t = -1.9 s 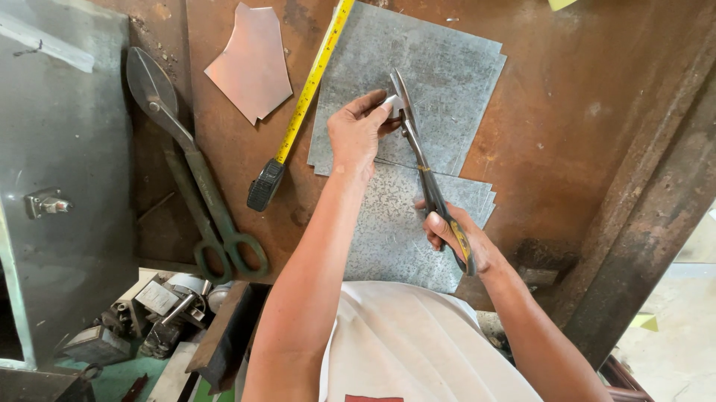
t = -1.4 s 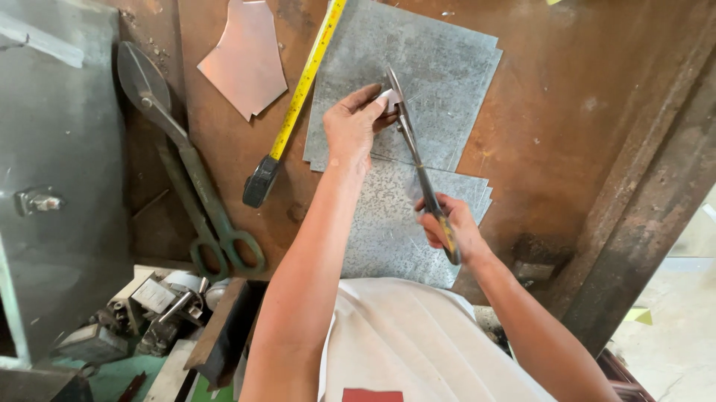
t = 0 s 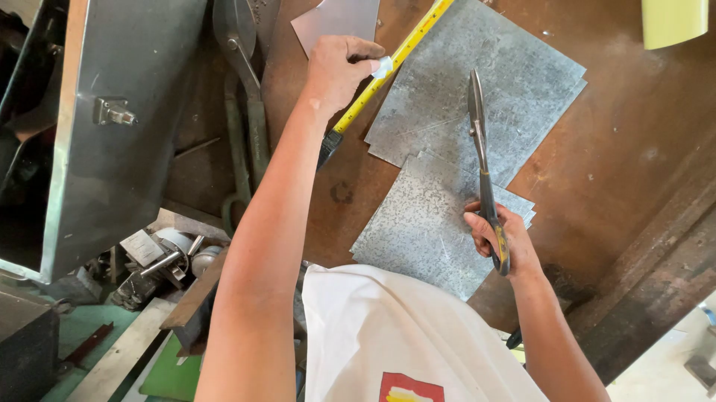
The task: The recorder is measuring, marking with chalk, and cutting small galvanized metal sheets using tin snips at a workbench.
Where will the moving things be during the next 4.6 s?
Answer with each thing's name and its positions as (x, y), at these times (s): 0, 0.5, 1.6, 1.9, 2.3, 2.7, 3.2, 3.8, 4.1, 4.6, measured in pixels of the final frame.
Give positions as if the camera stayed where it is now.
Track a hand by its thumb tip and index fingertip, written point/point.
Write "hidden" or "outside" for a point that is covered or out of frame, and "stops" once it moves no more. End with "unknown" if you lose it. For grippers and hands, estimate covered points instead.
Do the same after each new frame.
small metal template piece: (383, 67) (382, 69) (384, 70) (384, 68) (438, 79) (461, 98) (464, 103) stops
left hand: (377, 64)/(379, 49) (376, 67)/(380, 55) (377, 67)/(381, 56) (378, 66)/(383, 56) (429, 78)/(435, 65) (456, 91)/(457, 84) (458, 96)/(457, 86) stops
right hand: (468, 216)/(468, 211) (468, 217)/(469, 212) (469, 218)/(469, 212) (469, 218)/(469, 213) (482, 221)/(464, 211) (482, 222)/(462, 212) (491, 218)/(462, 210) (488, 220)/(464, 209) (486, 220)/(464, 210) (468, 229)/(464, 219)

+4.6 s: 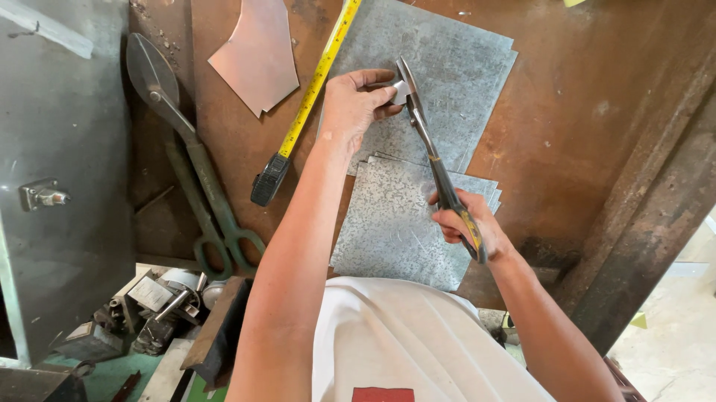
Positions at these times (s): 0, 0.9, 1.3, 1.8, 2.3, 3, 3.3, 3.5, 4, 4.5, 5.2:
tin snips with yellow-marked handles: (434, 159) (437, 160) (514, 164) (563, 162) (573, 156) stops
small metal template piece: (399, 92) (404, 98) (423, 109) (423, 55) (404, 109) (384, 110) (389, 114) (428, 58) (444, 107) (424, 163) (436, 112)
left hand: (391, 87)/(394, 76) (395, 94)/(395, 81) (421, 103)/(423, 91) (418, 54)/(416, 36) (393, 112)/(394, 98) (376, 112)/(378, 103) (387, 108)/(383, 89) (417, 65)/(406, 29) (433, 115)/(433, 85) (423, 191)/(429, 175) (382, 199)/(367, 171)
right hand: (434, 216)/(431, 205) (431, 212)/(435, 207) (489, 216)/(512, 199) (537, 216)/(586, 208) (413, 105)/(403, 110) (426, 11)/(418, 17) outside (520, 8)/outside (644, 106)/(657, 81) (435, 166)/(423, 160) (441, 114)/(443, 109)

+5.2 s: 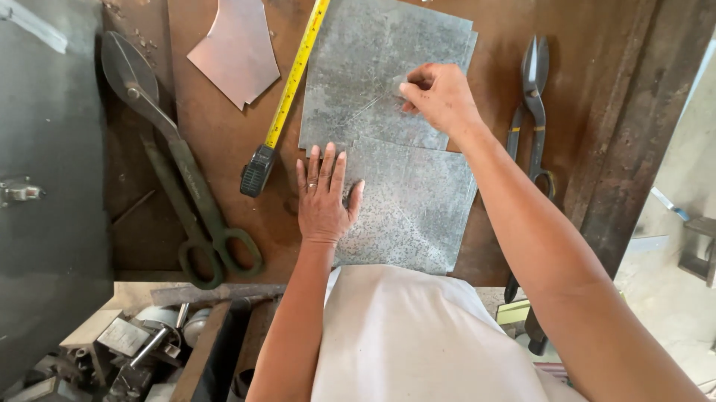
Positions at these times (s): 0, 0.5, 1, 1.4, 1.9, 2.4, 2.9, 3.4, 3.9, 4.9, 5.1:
small metal template piece: (401, 87) (395, 84) (393, 84) (393, 80) (385, 80) (379, 79) (385, 77) (388, 80) (391, 82) (388, 86) (383, 86)
right hand: (406, 87)/(407, 85) (395, 89)/(402, 82) (394, 89)/(401, 82) (394, 83)/(399, 76) (391, 84)/(390, 78) (385, 85)/(386, 80) (387, 84)/(390, 81) (389, 83)/(396, 79) (391, 85)/(398, 80) (389, 89)/(397, 86) (389, 91)/(393, 86)

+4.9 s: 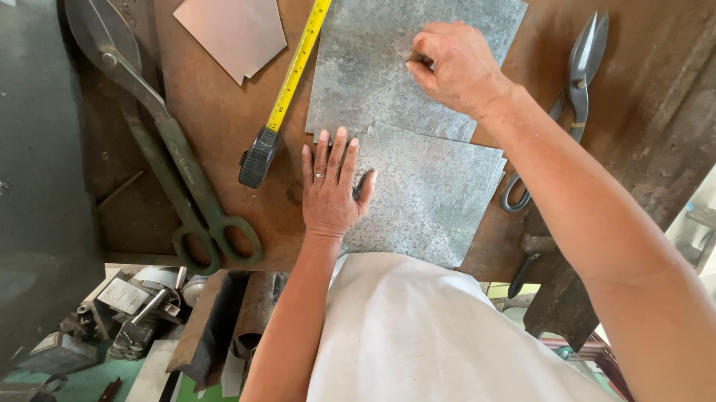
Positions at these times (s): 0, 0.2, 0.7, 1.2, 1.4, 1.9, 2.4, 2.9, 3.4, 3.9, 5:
small metal template piece: (411, 58) (405, 58) (410, 57) (414, 59) (412, 55) (408, 73) (404, 82) (403, 86) (392, 87) (371, 100) (365, 146)
left hand: (371, 172)/(352, 139) (371, 172)/(352, 138) (372, 172)/(351, 139) (361, 163)/(341, 128) (363, 140)/(359, 124) (397, 67)/(418, 73) (394, 72)/(414, 72) (399, 62)/(411, 74) (397, 69)/(398, 81) (388, 69)/(382, 66) (380, 130)/(355, 133)
right hand: (411, 62)/(421, 60) (411, 64)/(416, 59) (411, 60)/(419, 60) (412, 51)/(417, 56) (411, 46)/(415, 51) (407, 50)/(411, 56) (407, 44)/(416, 49) (412, 55)/(419, 67) (414, 71)/(412, 82) (388, 91)/(384, 92) (390, 130)/(381, 133)

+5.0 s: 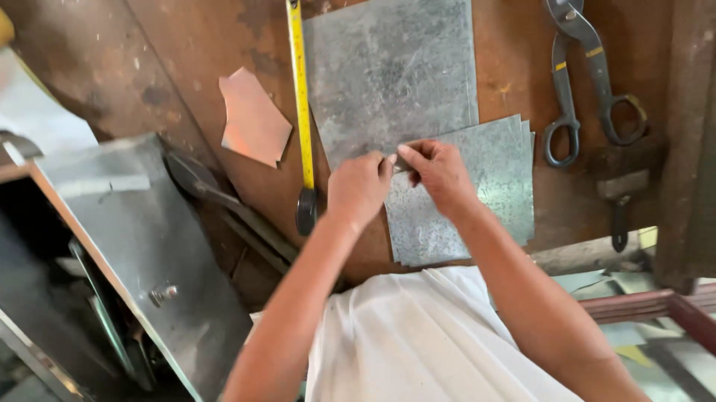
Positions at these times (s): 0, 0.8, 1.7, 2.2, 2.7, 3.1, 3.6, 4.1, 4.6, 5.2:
small metal template piece: (398, 161) (403, 183) (414, 169) stops
black tape measure with yellow blade: (307, 211) (438, 132) (448, 51) (449, 16) (438, 13) (433, 10) (433, 7) (432, 11) (429, 12) (466, 56)
left hand: (391, 156)/(375, 166) (420, 194)/(395, 178) (376, 135)/(364, 139) (365, 124)/(341, 144) (368, 118)/(345, 138) (366, 117)/(347, 141) (365, 116)/(347, 140) (365, 114)/(347, 138) (364, 115)/(347, 139) (375, 156)/(355, 180)
right hand: (403, 147)/(400, 151) (418, 158)/(406, 127) (448, 79)/(438, 66) (434, 46)/(452, 19) (426, 38)/(449, 12) (423, 29)/(456, 3) (425, 23)/(452, 1) (425, 17)/(440, 4) (424, 17)/(437, 5) (469, 94)/(461, 62)

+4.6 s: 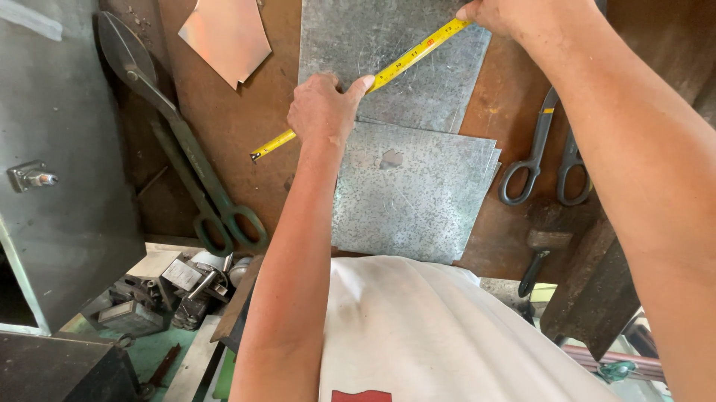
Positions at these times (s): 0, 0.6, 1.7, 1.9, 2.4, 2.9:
small metal template piece: (390, 159) (390, 159) (417, 161) (418, 162) (478, 228) (506, 217)
black tape measure with yellow blade: (470, 13) (490, 68) (286, 170) (275, 176) stops
left hand: (370, 80)/(339, 99) (366, 125)/(331, 144) (300, 185)/(276, 145) (351, 207)/(331, 184) (354, 202)/(340, 185) (353, 180)/(349, 185)
right hand: (463, 15)/(478, 12) (479, 104)/(480, 73) (413, 178)/(427, 156) (408, 172)/(422, 160) (467, 228)/(479, 228) (495, 220)/(493, 213)

